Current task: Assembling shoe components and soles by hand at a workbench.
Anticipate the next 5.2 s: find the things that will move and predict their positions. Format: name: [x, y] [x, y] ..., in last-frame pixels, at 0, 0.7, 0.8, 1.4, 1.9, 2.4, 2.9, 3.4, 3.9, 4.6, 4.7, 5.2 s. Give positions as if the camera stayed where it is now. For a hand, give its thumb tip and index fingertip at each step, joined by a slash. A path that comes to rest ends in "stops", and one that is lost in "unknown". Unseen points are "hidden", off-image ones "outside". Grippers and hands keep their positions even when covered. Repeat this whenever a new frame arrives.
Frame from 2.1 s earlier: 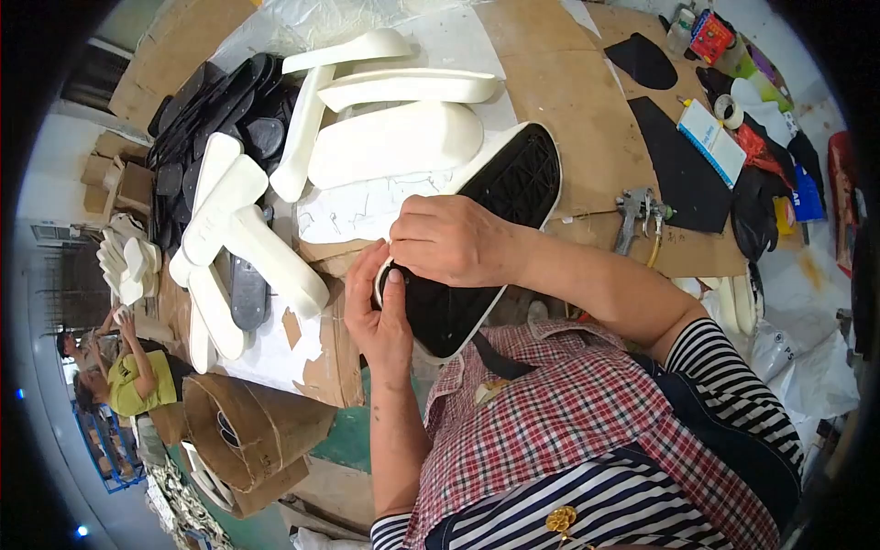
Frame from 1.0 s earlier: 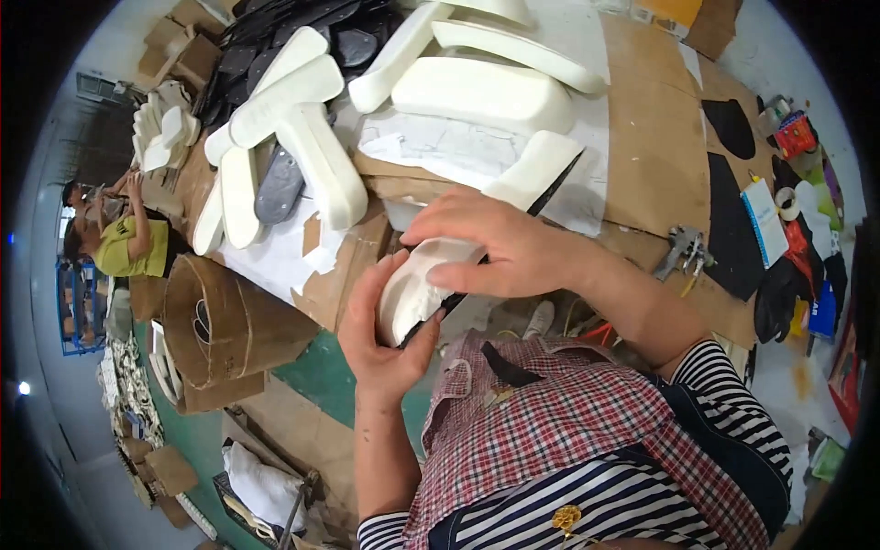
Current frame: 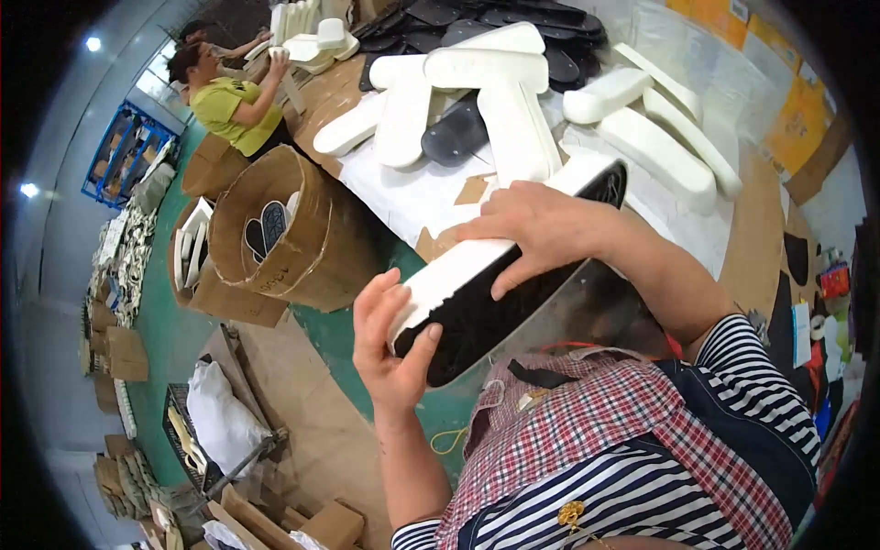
white foam pad with black base fitted: [502, 282] [732, 271] [762, 282] [699, 296] [694, 293] [705, 293] stops
roll of masking tape: [829, 330] [829, 330] [829, 330] [829, 330] [809, 327] [792, 234] [769, 213] [761, 212] [738, 214] [739, 231] [731, 229] [749, 233]
left hand: [436, 327]/[403, 291] [675, 262]/[674, 206] [698, 259]/[691, 212] [655, 233]/[638, 207] [653, 248]/[641, 224] [695, 218]/[684, 209] [729, 239]/[724, 218] [727, 240]/[720, 232] [713, 235]/[710, 227] [722, 225]/[716, 230] [716, 214]/[708, 223] [730, 197]/[718, 201]
right hand: [505, 287]/[471, 239] [712, 279]/[715, 245] [717, 280]/[723, 246] [804, 347]/[806, 354] [800, 333]/[800, 332] [781, 260]/[783, 236] [749, 224]/[737, 198] [736, 208]/[734, 200] [745, 202]/[739, 189] [740, 233]/[745, 231] [742, 230]/[747, 229] [753, 216]/[754, 189]

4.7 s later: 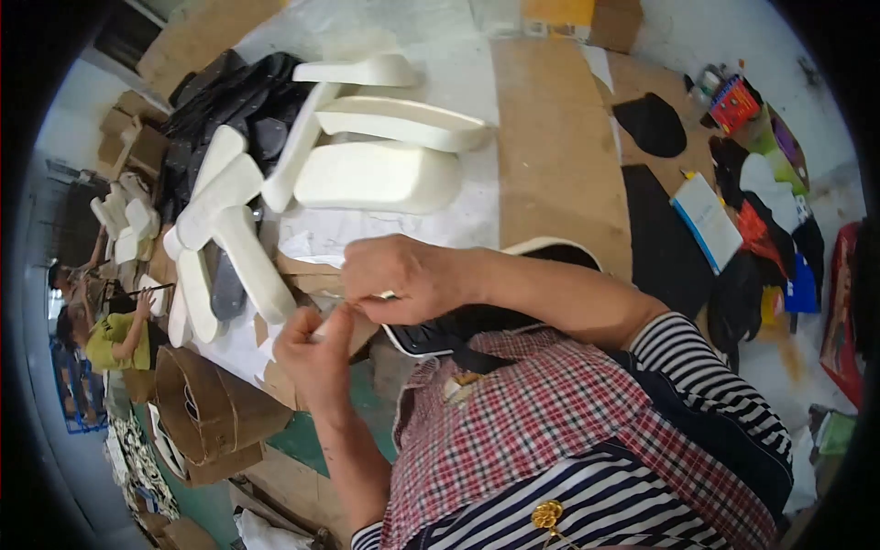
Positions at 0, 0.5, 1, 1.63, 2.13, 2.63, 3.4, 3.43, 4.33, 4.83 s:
white foam pad with black base fitted: [481, 313] [481, 313] [481, 313] [481, 313] [481, 313] [495, 305] [482, 325] [486, 324] [493, 334] [489, 333]
roll of masking tape: [344, 327] [392, 278] [734, 230] [709, 222] stops
small strip of tape: hidden [379, 196] [400, 220] [425, 246] [406, 284] [420, 283] [391, 329] [393, 329] [408, 349] [408, 358]
left hand: [332, 308]/[319, 337] [347, 257]/[370, 243] [357, 272]/[351, 263] [412, 254]/[408, 239] [384, 287]/[397, 289] [406, 318]/[387, 299] [412, 360]/[357, 307] [414, 361]/[357, 308] [407, 373]/[398, 345] [408, 381]/[399, 358]
right hand: [370, 307]/[373, 301] [408, 240]/[393, 191] [707, 202]/[719, 184] [441, 245]/[433, 240] [419, 282]/[420, 280] [421, 278]/[430, 281] [394, 324]/[409, 328] [393, 320]/[408, 324] [404, 340]/[429, 349] [411, 356]/[433, 345]

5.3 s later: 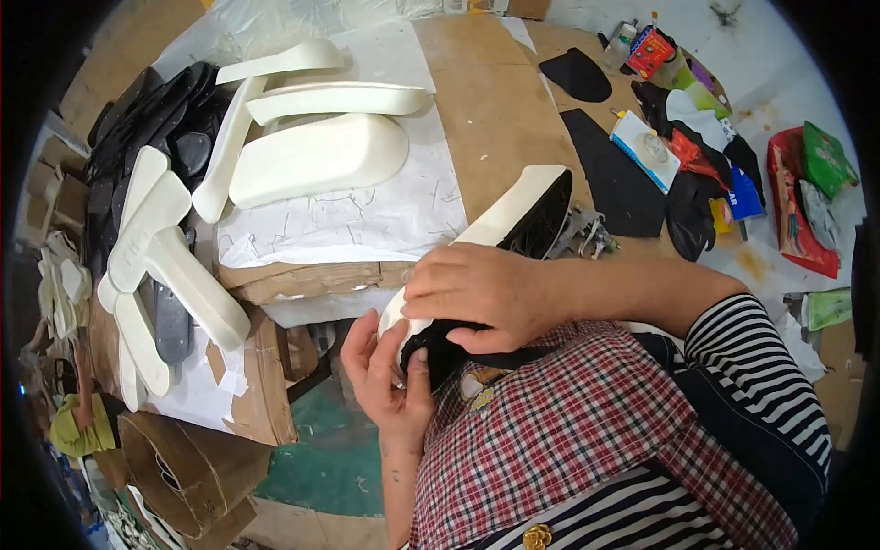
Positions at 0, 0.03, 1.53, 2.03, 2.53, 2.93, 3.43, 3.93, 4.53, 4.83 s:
white foam pad with black base fitted: [474, 275] [475, 273] [341, 444] [337, 477] [335, 503] [294, 508] [212, 498] [202, 503] [179, 475] [152, 426]
left hand: [419, 350]/[400, 324] [419, 350]/[399, 324] [272, 466]/[256, 452] [274, 512]/[261, 501] outside/[273, 546] outside outside outside [172, 527]/[158, 517] [130, 466]/[119, 456]
right hand: [456, 332]/[421, 311] [458, 331]/[422, 310] [275, 447]/[266, 440] [272, 497]/[270, 493] [285, 540]/[276, 538] [252, 527]/[238, 520] [217, 470]/[180, 476] [201, 481]/[174, 487] [180, 466]/[155, 453] [150, 416]/[133, 399]

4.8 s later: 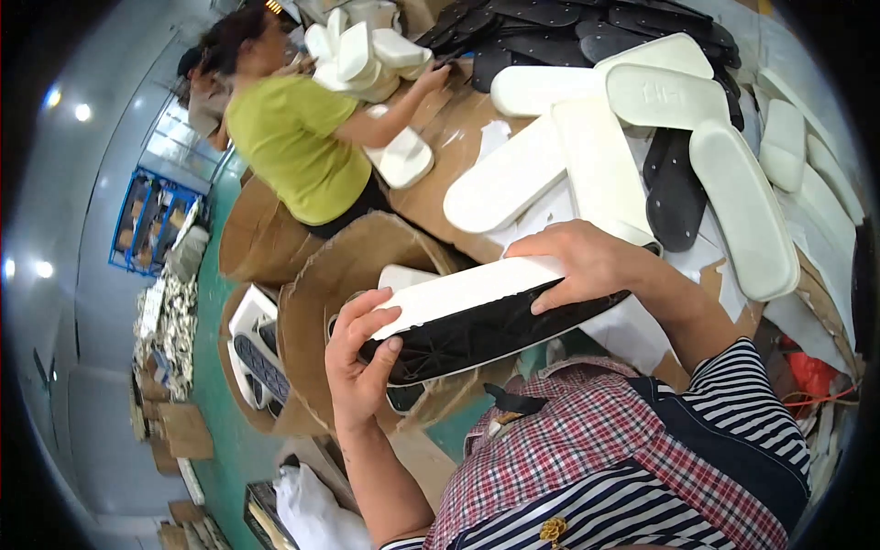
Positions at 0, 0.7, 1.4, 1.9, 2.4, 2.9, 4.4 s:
white foam pad with black base fitted: [495, 313] [515, 224] [538, 246] [547, 263] [417, 312] [365, 359] [365, 359]
white foam pad: [506, 179] [506, 179] [506, 179] [506, 179] [506, 179] [506, 179] [505, 150]
left hand: [403, 343]/[396, 313] [446, 192]/[442, 174] [455, 231]/[449, 217] [464, 272]/[457, 253] [316, 378]/[319, 362] [379, 244]/[376, 249] [464, 266]/[461, 264]
right hand: [547, 309]/[517, 258] [531, 197]/[514, 161] [490, 215]/[471, 204] [548, 218]/[538, 200] [534, 182]/[530, 162] [560, 180]/[559, 170] [657, 208]/[659, 186]

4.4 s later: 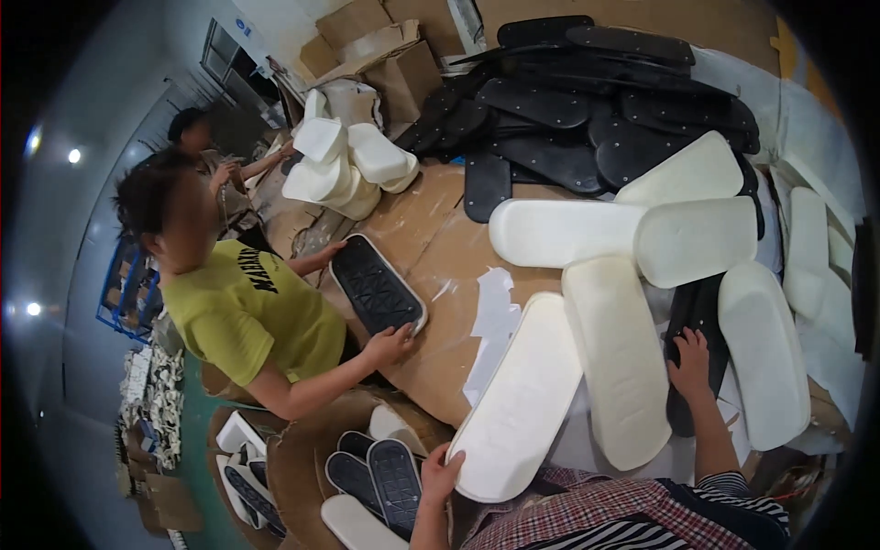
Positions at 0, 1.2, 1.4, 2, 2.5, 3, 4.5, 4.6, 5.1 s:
white foam pad: [518, 396] [524, 405] [523, 405] [483, 428] [456, 451] [485, 441] [521, 437] [521, 437] [544, 443]
cream foam pad: [615, 357] [615, 357] [615, 357] [615, 357] [603, 378] [623, 326] [717, 203] stops
black ribbed plastic base plate: [694, 351] [725, 426] [710, 416] [707, 359] [702, 320] [702, 320] [603, 353] [611, 356] [615, 363]
left hand: [464, 453]/[461, 446] [481, 403]/[481, 399] [475, 408]/[474, 399] [474, 456]/[463, 443] [458, 477]/[446, 466] [456, 467]/[445, 454] [240, 367]/[203, 334] [310, 361]/[294, 322] [451, 434]/[442, 421]
right hand: [673, 365]/[678, 340] [737, 460]/[737, 423] [731, 452]/[738, 410] [734, 369]/[734, 376] [644, 372]/[655, 345] [672, 356]/[677, 313] [666, 359]/[665, 342] [674, 357]/[672, 341] [676, 371]/[677, 362]

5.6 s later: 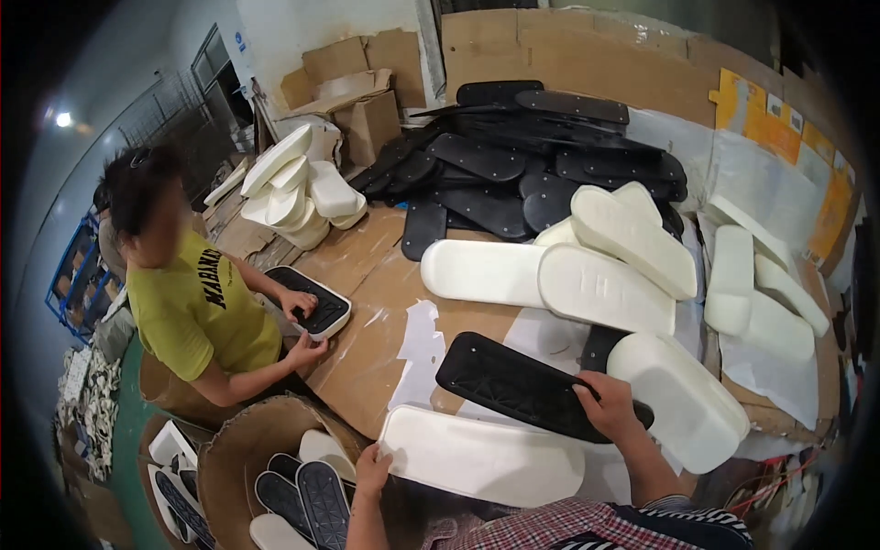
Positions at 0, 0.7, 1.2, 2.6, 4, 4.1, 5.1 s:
white foam pad: [481, 456] [477, 456] [477, 456] [500, 483] [465, 431] [464, 430] [450, 438]
black ribbed plastic base plate: [536, 388] [533, 398] [519, 396] [518, 440] [487, 438] [487, 437] [482, 425]
left hand: [388, 455]/[378, 444] [335, 437]/[306, 422] [276, 427]/[244, 413] [420, 456]/[423, 451] [357, 427]/[375, 410] stops
right hand: [578, 388]/[580, 380] [564, 394]/[568, 385] [549, 392]/[553, 382] [538, 407]/[539, 404] [518, 405]/[518, 406] [517, 404]/[518, 406] [515, 389]/[515, 388]

